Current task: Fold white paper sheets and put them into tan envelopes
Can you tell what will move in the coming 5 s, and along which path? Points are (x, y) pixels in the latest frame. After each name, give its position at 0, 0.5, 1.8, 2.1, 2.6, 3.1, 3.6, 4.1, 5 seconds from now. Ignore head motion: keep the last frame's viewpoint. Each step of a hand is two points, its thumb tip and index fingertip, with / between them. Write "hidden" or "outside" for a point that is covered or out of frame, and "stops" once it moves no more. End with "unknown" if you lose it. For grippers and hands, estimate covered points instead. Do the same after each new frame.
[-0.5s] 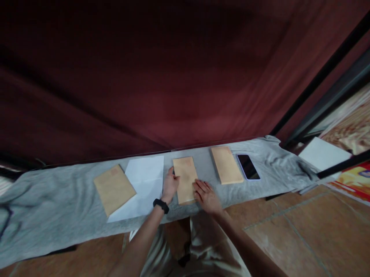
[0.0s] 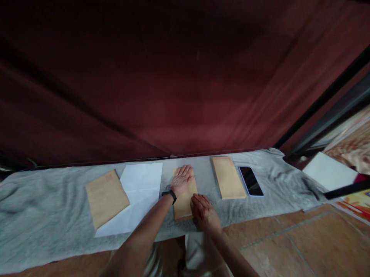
left hand: (191, 178)/(193, 169) (194, 196)/(197, 185) (190, 222)/(197, 210) (191, 221)/(197, 209) (187, 221)/(192, 214) (182, 219)/(186, 215) (181, 217)/(183, 217) (184, 217)/(186, 219) (183, 227)/(189, 214)
right hand: (198, 209)/(192, 198) (201, 211)/(192, 202) (188, 178)/(188, 168) (190, 191)/(187, 180) (196, 217)/(190, 204) (198, 213)/(195, 213) (199, 214)/(198, 213) (197, 214)/(195, 215) (192, 227)/(187, 213)

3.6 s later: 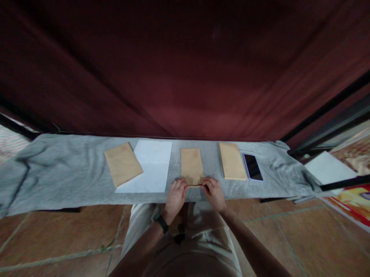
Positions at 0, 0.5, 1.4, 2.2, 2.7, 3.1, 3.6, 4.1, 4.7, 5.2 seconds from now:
tan envelope: (192, 167) (192, 166) (192, 166) (193, 168) (192, 168) (198, 159) (197, 166) (191, 168) (191, 170) (191, 171)
left hand: (187, 187)/(188, 188) (189, 188)/(190, 189) (187, 195)/(193, 186) (187, 198)/(190, 186) (185, 186)/(186, 176) (198, 178)/(197, 170) (195, 182)/(194, 179) (184, 183)/(182, 176) (196, 158)/(197, 151) (198, 164)/(201, 156)
right hand: (202, 187)/(201, 186) (201, 187)/(198, 188) (196, 196)/(192, 185) (195, 196)/(192, 185) (198, 194)/(195, 184) (199, 184)/(196, 178) (201, 182)/(193, 183) (198, 193)/(192, 185) (197, 197)/(191, 186) (197, 197)/(192, 186)

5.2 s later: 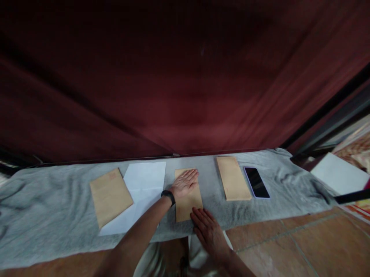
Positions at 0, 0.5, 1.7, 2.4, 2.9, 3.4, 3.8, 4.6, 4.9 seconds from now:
left hand: (196, 185)/(198, 175) (197, 204)/(202, 192) (201, 239)/(204, 217) (201, 239)/(203, 217) (202, 240)/(204, 218) (192, 221)/(196, 211) (188, 215)/(193, 204) (184, 211)/(183, 218) (187, 222)/(190, 223)
right hand: (198, 229)/(190, 215) (200, 231)/(192, 219) (192, 192)/(189, 182) (195, 200)/(192, 187) (194, 188)/(194, 178) (203, 201)/(199, 198) (198, 197)/(194, 199) (195, 209)/(196, 212) (198, 209)/(196, 208)

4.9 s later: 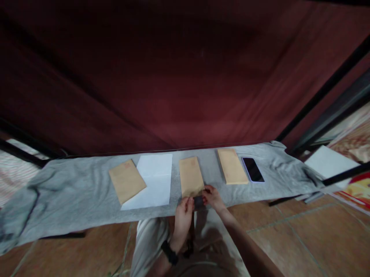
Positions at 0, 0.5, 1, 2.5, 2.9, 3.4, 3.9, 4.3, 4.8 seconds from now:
left hand: (193, 198)/(195, 200) (198, 210)/(199, 194) (197, 213)/(194, 196) (198, 180)/(201, 172) (196, 210)/(198, 195) (194, 213)/(192, 197) (189, 212)/(192, 197) (183, 213)/(191, 197) (185, 196)/(186, 191)
right hand: (201, 191)/(200, 191) (202, 198)/(198, 191) (203, 207)/(199, 195) (201, 207)/(195, 196) (202, 208)/(196, 196) (202, 207)/(198, 196) (196, 207)/(191, 196) (200, 209)/(193, 197) (202, 208)/(195, 196)

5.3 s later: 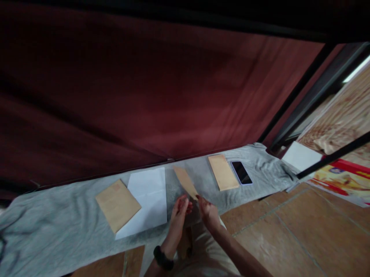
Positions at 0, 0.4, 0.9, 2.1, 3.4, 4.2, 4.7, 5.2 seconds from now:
tan envelope: (187, 183) (187, 189) (187, 191) (187, 192) (183, 179) (183, 188) (184, 192) (184, 191)
left hand: (186, 201)/(186, 198) (194, 205)/(193, 205) (187, 208)/(185, 202) (192, 185)/(191, 175) (180, 191)/(183, 189) (187, 206)/(188, 201) (185, 181)/(186, 173) (189, 187)/(191, 178)
right hand: (199, 203)/(195, 197) (199, 203)/(199, 204) (202, 211)/(197, 206) (203, 218)/(197, 206) (199, 194)/(194, 189) (194, 219)/(188, 208) stops

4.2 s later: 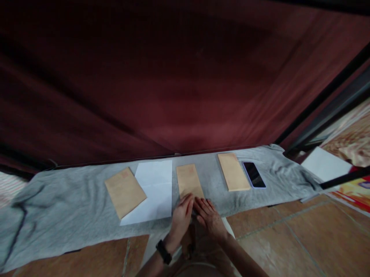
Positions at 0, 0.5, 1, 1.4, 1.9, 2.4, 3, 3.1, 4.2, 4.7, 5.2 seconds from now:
tan envelope: (190, 183) (190, 187) (190, 187) (190, 184) (190, 182) (190, 185) (190, 185) (190, 186) (204, 184) (202, 188) (230, 170)
left hand: (193, 202)/(195, 197) (192, 176)/(193, 168) (196, 183)/(198, 174) (196, 195)/(200, 184) (198, 222)/(199, 203) (191, 224)/(189, 205) (186, 217)/(185, 204) (186, 213)/(185, 201) (209, 208)/(207, 209) (206, 209)/(201, 212) (229, 188)/(224, 188)
right hand: (199, 217)/(193, 205) (199, 216)/(192, 205) (199, 216)/(193, 204) (199, 217)/(194, 205) (203, 217)/(198, 205) (199, 219)/(196, 206) (204, 216)/(200, 204) (204, 215)/(199, 204) (210, 204)/(207, 206) (219, 199)/(218, 203) (246, 186)/(244, 186)

